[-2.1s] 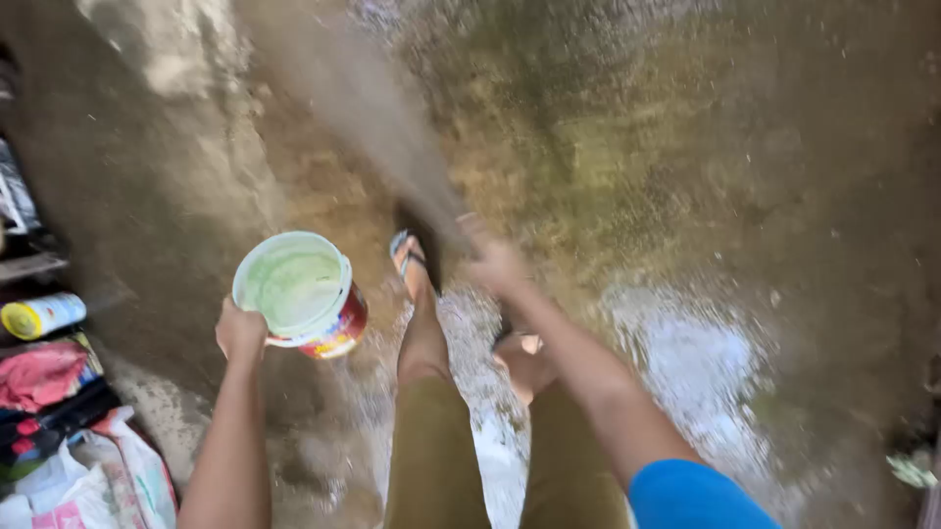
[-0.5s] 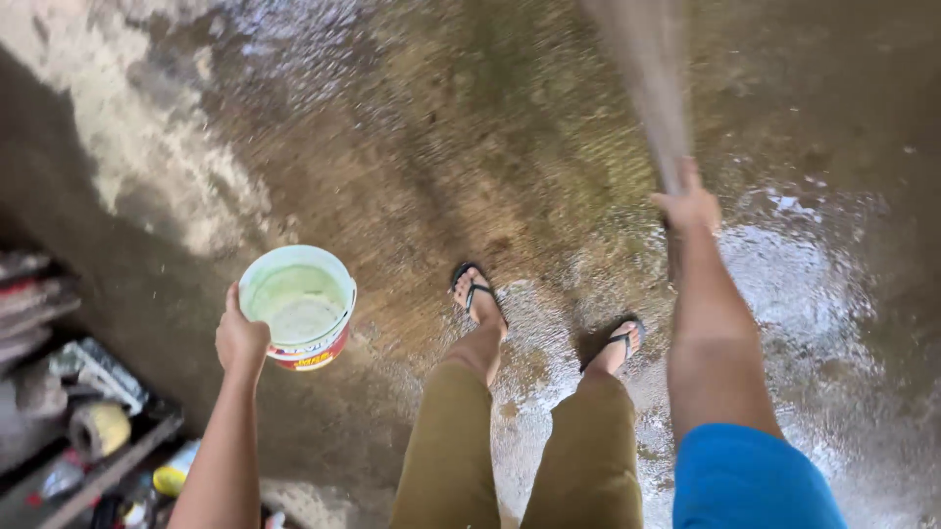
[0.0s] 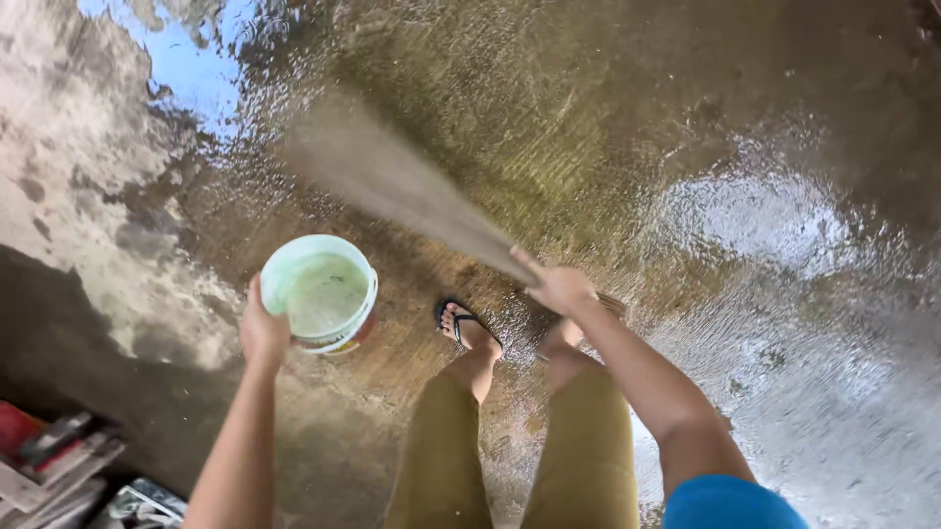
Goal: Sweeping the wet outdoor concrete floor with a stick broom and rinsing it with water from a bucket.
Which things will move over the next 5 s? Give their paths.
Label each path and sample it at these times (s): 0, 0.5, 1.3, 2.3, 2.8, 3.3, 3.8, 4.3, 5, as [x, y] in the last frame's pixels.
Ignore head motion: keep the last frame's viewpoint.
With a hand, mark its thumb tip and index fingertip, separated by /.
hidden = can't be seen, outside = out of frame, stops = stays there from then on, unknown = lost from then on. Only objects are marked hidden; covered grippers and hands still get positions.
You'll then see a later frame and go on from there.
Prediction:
red and white plastic paint bucket: [319, 294] [378, 192] [528, 122] [495, 184] [488, 134] outside outside outside outside
tan stick broom: [441, 213] [729, 149] [638, 306] [468, 346] [476, 310] outside [524, 181] outside outside
left hand: [277, 321]/[255, 274] [320, 179]/[336, 120] [536, 80]/[582, 82] [539, 148]/[530, 144] [501, 83]/[490, 91] outside outside outside outside
right hand: [527, 292]/[522, 246] [689, 243]/[740, 209] [535, 310]/[552, 336] [377, 300]/[380, 335] [418, 239]/[421, 260] outside [475, 101]/[483, 150] outside outside

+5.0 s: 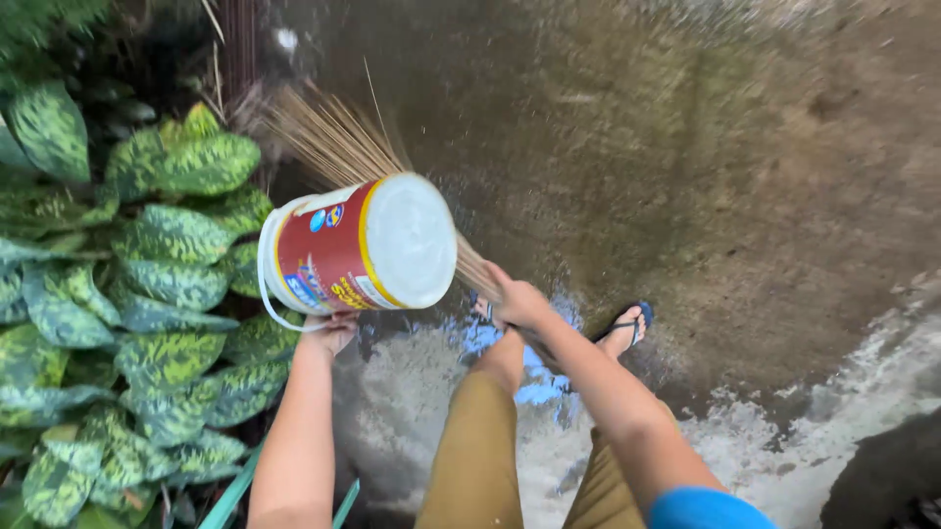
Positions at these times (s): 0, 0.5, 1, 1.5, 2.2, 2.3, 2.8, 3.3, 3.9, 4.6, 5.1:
red and white plastic paint bucket: [359, 247] [392, 206] [370, 193] [402, 198] [421, 174] [417, 181] [400, 149] [389, 22] outside outside outside
tan stick broom: [368, 159] [704, 66] [477, 85] [509, 39] outside outside outside outside outside outside outside
left hand: [333, 292]/[341, 293] [370, 255]/[379, 253] [356, 245]/[366, 245] [382, 249]/[394, 242] [403, 228]/[416, 222] [403, 231]/[419, 227] [389, 202]/[403, 195] [369, 95]/[381, 92] outside [288, 7]/[315, 12] outside
right hand: [502, 320]/[486, 261] [640, 137]/[662, 127] [590, 225]/[578, 170] [531, 164]/[547, 100] outside [556, 60]/outside outside [485, 46]/outside outside outside outside

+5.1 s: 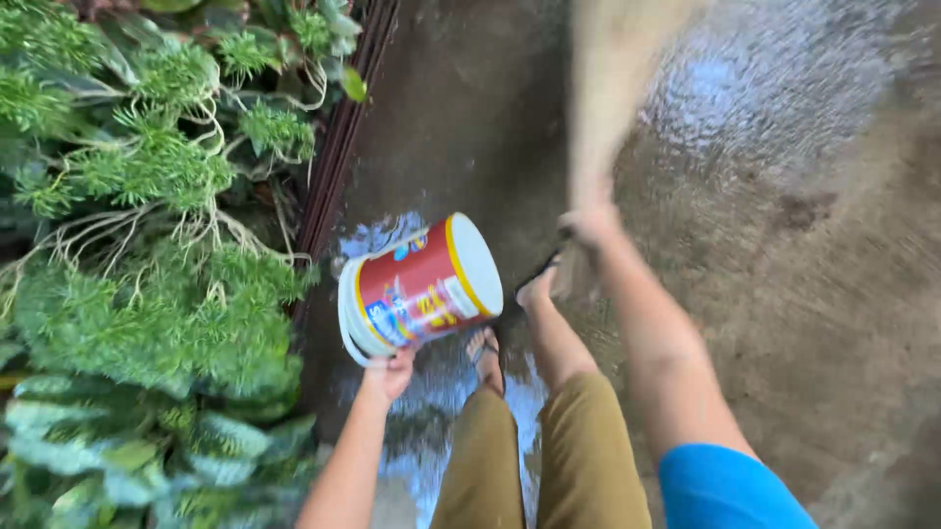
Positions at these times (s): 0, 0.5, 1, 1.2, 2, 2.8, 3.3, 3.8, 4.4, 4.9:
red and white plastic paint bucket: [419, 287] [430, 265] [450, 244] [445, 236] [443, 223] [378, 209] [348, 175] [456, 94] [362, 45] [365, 111]
tan stick broom: [603, 110] [787, 31] [539, 81] [682, 7] [732, 85] [611, 82] [561, 31] [842, 39] outside [474, 24]
left hand: [392, 327]/[406, 321] [409, 315]/[426, 307] [421, 295]/[438, 287] [424, 287]/[440, 279] [410, 281]/[431, 273] [336, 255]/[351, 251] [320, 223]/[340, 216] [400, 133]/[413, 137] [322, 103]/[350, 107] [330, 161]/[355, 161]
right hand: [562, 220]/[596, 169] [755, 159]/[800, 86] [602, 206]/[607, 144] [701, 154]/[730, 67] [763, 290]/[794, 212] [539, 200]/[600, 155] [639, 238]/[659, 180] [714, 96]/[739, 111] [654, 154]/[711, 77] [467, 164]/[497, 141]

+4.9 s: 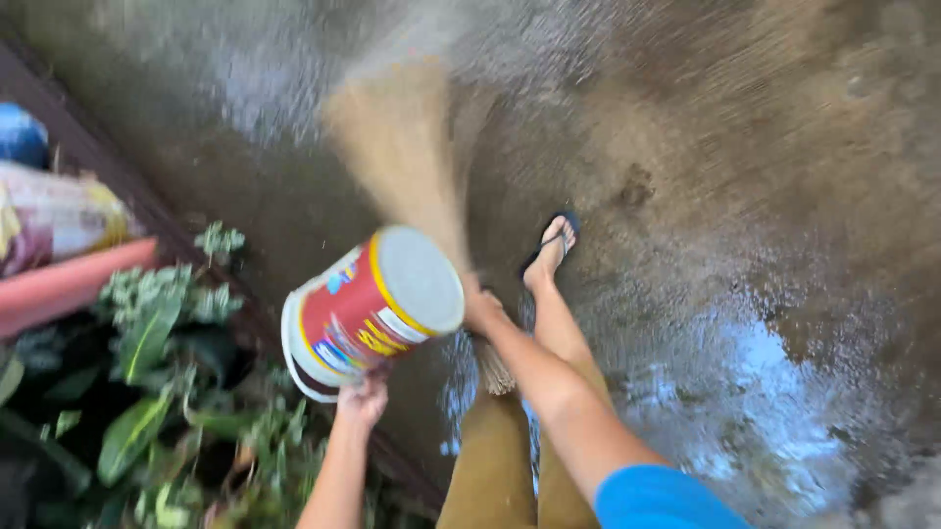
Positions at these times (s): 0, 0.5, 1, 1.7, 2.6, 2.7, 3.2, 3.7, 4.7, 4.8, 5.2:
red and white plastic paint bucket: [372, 309] [382, 251] [367, 273] [614, 162] outside outside outside outside outside outside outside
tan stick broom: [423, 198] outside [406, 150] outside outside outside outside outside outside outside outside
left hand: [363, 359]/[379, 349] [377, 316]/[386, 308] [376, 331]/[383, 323] [594, 239]/[608, 231] outside outside outside outside outside outside outside
right hand: [456, 307]/[471, 275] [634, 143]/[672, 62] [482, 273]/[473, 213] [870, 176]/[914, 135] outside outside outside outside outside outside outside

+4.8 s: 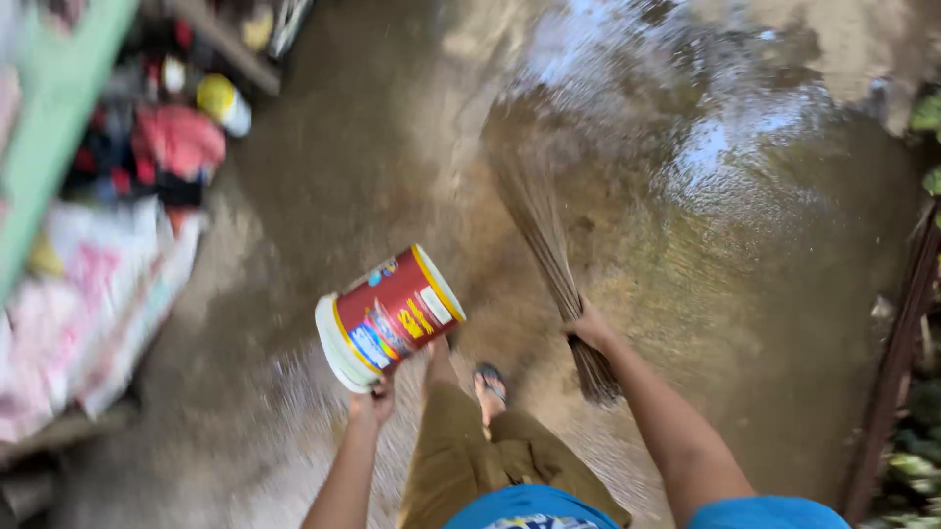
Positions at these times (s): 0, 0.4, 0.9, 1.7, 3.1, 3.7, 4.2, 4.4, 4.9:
red and white plastic paint bucket: [390, 316] [293, 274] [208, 340] [191, 371] [274, 356] [296, 381] [314, 482] [322, 516] outside
tan stick broom: [551, 264] [362, 307] [226, 387] [213, 424] [337, 347] [337, 347] [337, 347] [337, 347] hidden
left hand: [366, 359]/[375, 348] [256, 295]/[269, 294] [171, 337]/[178, 334] [173, 358]/[187, 347] [267, 341]/[282, 334] [294, 367]/[309, 363] [314, 468]/[330, 468] [325, 504]/[341, 505] outside
right hand: [560, 327]/[571, 292] [356, 369]/[379, 336] [198, 408]/[223, 403] [212, 425]/[205, 422] [339, 366]/[344, 361] [320, 462]/[325, 456] outside/[309, 528] outside outside

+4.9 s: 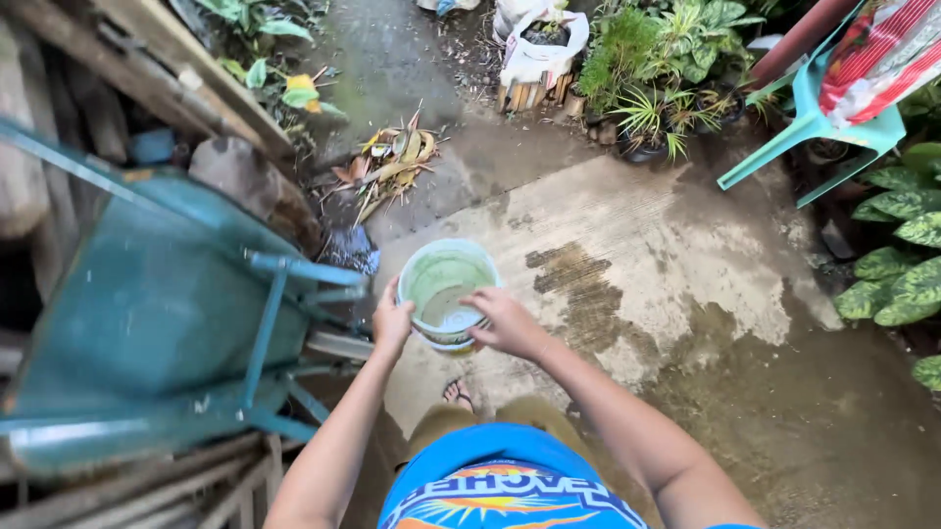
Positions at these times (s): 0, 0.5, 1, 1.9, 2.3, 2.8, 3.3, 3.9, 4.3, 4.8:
red and white plastic paint bucket: [448, 294] [478, 116] outside outside outside outside outside outside outside outside
left hand: [408, 305]/[396, 272] [441, 137]/[430, 116] [418, 17]/[403, 1] outside outside outside outside outside outside outside
right hand: [469, 332]/[463, 302] [495, 141]/[492, 113] [477, 0]/outside outside outside outside outside outside outside outside

